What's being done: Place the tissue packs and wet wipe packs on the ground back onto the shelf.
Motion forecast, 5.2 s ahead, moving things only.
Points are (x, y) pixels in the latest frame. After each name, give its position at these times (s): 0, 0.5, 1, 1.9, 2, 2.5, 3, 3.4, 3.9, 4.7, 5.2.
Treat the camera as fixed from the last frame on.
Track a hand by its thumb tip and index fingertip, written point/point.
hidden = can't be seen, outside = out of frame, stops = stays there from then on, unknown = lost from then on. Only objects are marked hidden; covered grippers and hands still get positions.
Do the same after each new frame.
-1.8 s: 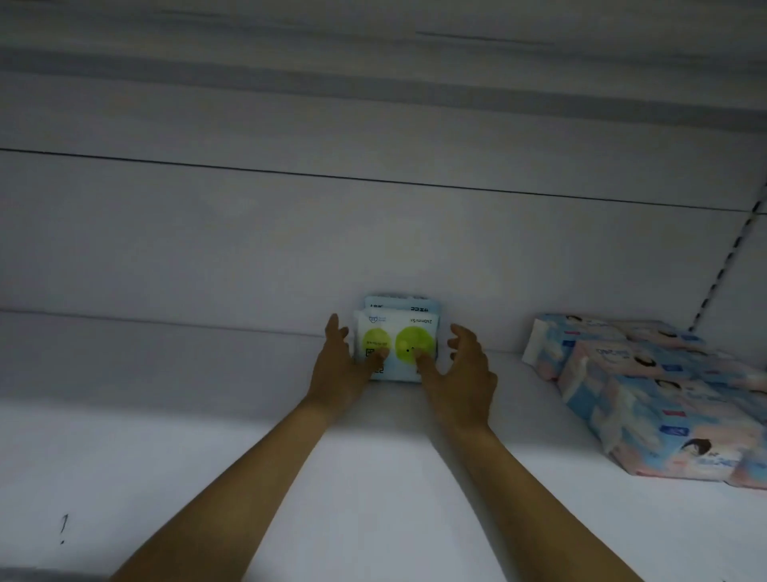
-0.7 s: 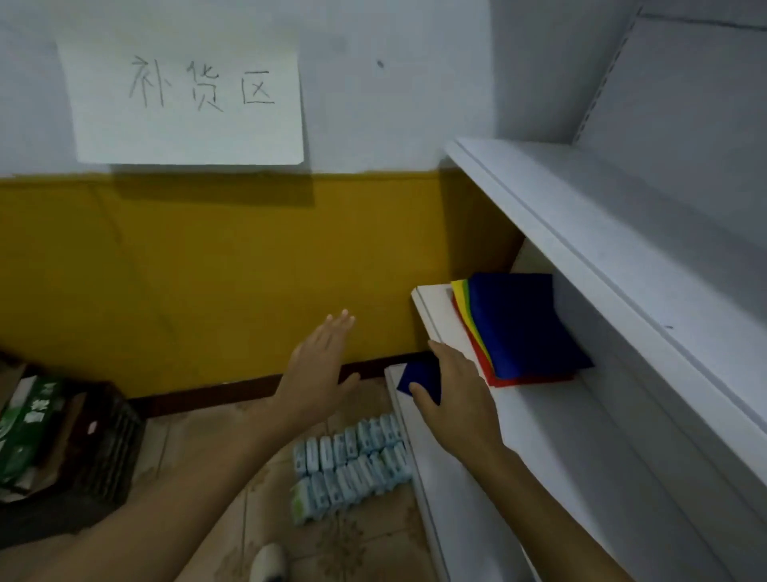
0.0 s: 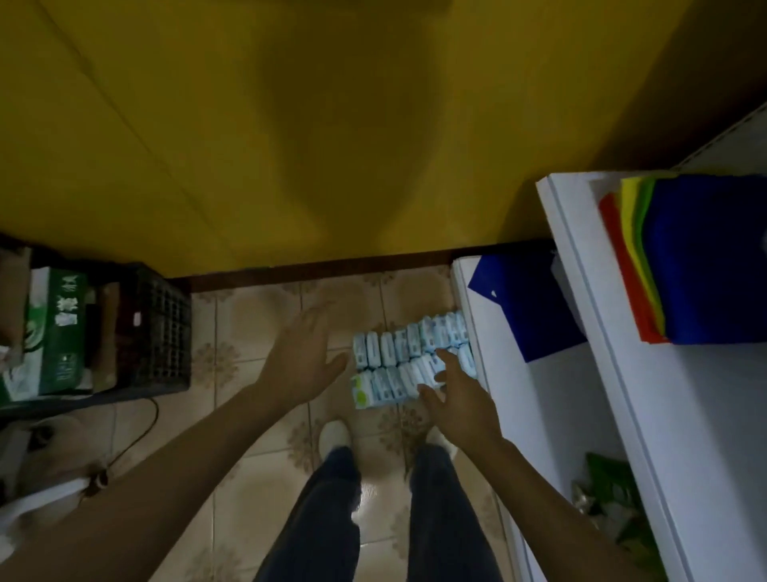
pair of light blue wipe packs with green circles: (367, 389) (367, 389) (371, 382) (426, 136) (515, 70) hidden hidden hidden hidden hidden hidden
left hand: (351, 349)/(332, 301) (358, 415)/(353, 409) (369, 387)/(359, 389) (428, 160)/(389, 105) (517, 120)/(464, 30) unknown
right hand: (419, 383)/(429, 352) (395, 410)/(399, 413) (382, 388)/(384, 387) (410, 237)/(506, 108) (467, 208)/(605, 45) unknown

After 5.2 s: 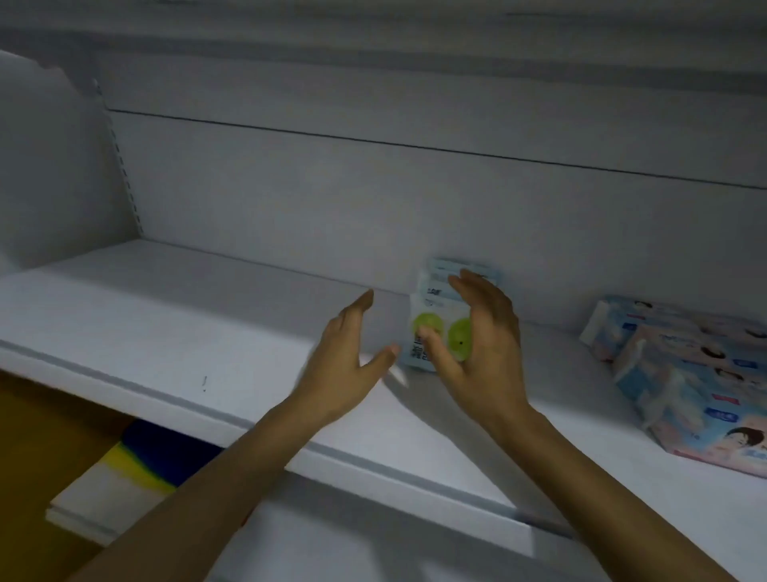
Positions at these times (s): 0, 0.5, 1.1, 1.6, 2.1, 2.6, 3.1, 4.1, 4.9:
light blue wipe pack with green circles: outside outside outside outside outside outside outside (93, 423) (315, 302)
light blue ZERO LEAKS wipe pack: outside outside outside outside outside outside outside (68, 351) (404, 214)
left hand: (399, 343)/(371, 287) outside outside outside outside outside unknown
right hand: (426, 320)/(454, 277) outside outside outside outside outside outside (93, 381)/(147, 323) (428, 206)/(447, 196)

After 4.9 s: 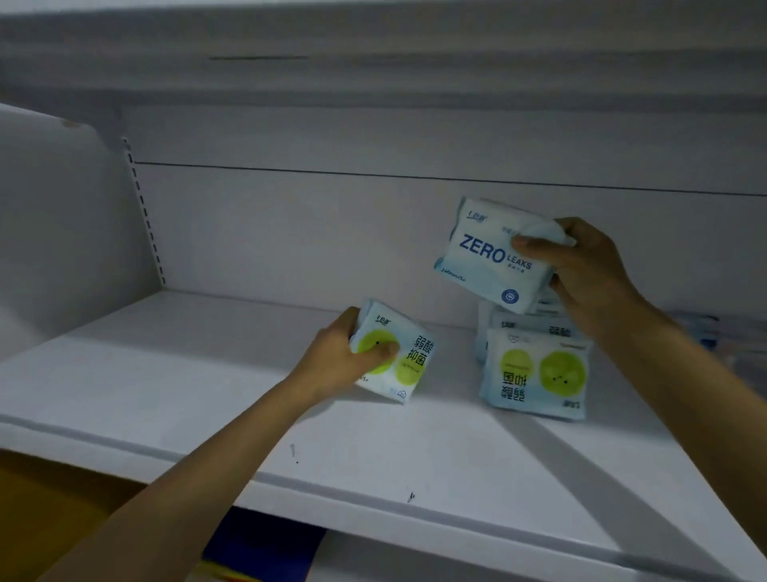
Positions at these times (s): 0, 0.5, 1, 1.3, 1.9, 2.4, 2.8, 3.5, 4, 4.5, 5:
light blue wipe pack with green circles: (393, 350) (425, 312) (429, 309) (422, 277) stops
light blue ZERO LEAKS wipe pack: (501, 254) (481, 221) (444, 266) (425, 313) stops
left hand: (397, 349)/(380, 332) (428, 315)/(410, 307) (406, 291)/(395, 296) (406, 329)/(397, 317) (370, 317)/(353, 286) outside outside outside outside outside outside
right hand: (512, 242)/(532, 231) (497, 222)/(513, 212) (458, 259)/(473, 251) (430, 302)/(444, 290) (384, 281)/(396, 260) outside outside outside outside outside outside

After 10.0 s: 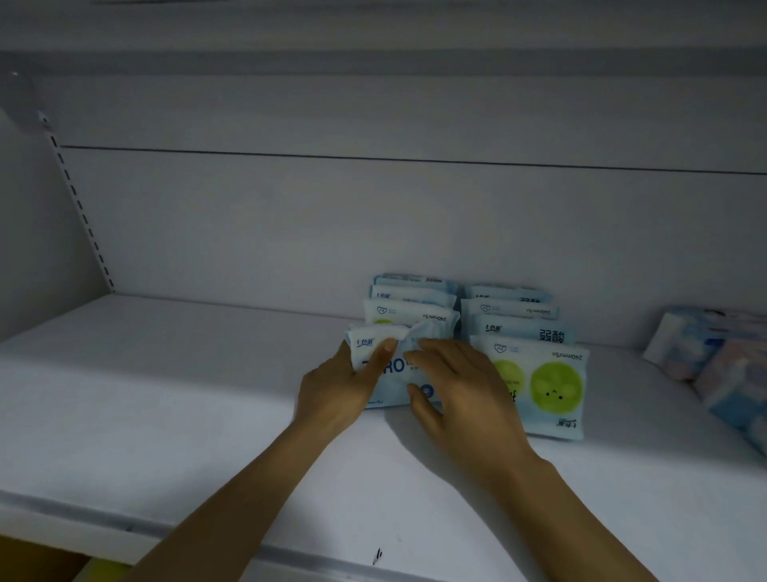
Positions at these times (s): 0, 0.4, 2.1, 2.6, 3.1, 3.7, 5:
left hand: (387, 341)/(382, 339) (369, 339)/(365, 372) outside outside outside outside unknown
right hand: (418, 385)/(411, 360) (420, 385)/(417, 357) outside outside outside outside unknown

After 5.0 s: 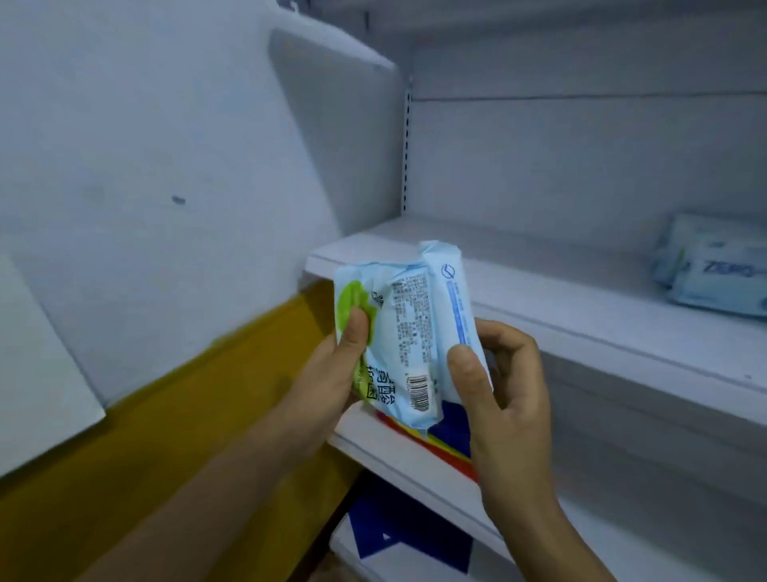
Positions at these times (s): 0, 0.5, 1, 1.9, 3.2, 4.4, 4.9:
light blue wipe pack with green circles: (386, 344) (714, 225) (755, 220) (595, 210) (692, 195) hidden hidden
light blue ZERO LEAKS wipe pack: (455, 324) outside outside (611, 233) (677, 226) hidden hidden
left hand: (362, 321)/(408, 322) (657, 215)/(614, 236) (736, 249)/(663, 220) (571, 224)/(569, 215) (569, 326)/(545, 263) outside outside
right hand: (437, 356)/(467, 329) outside outside (620, 226)/(620, 209) (598, 306)/(603, 275) outside outside

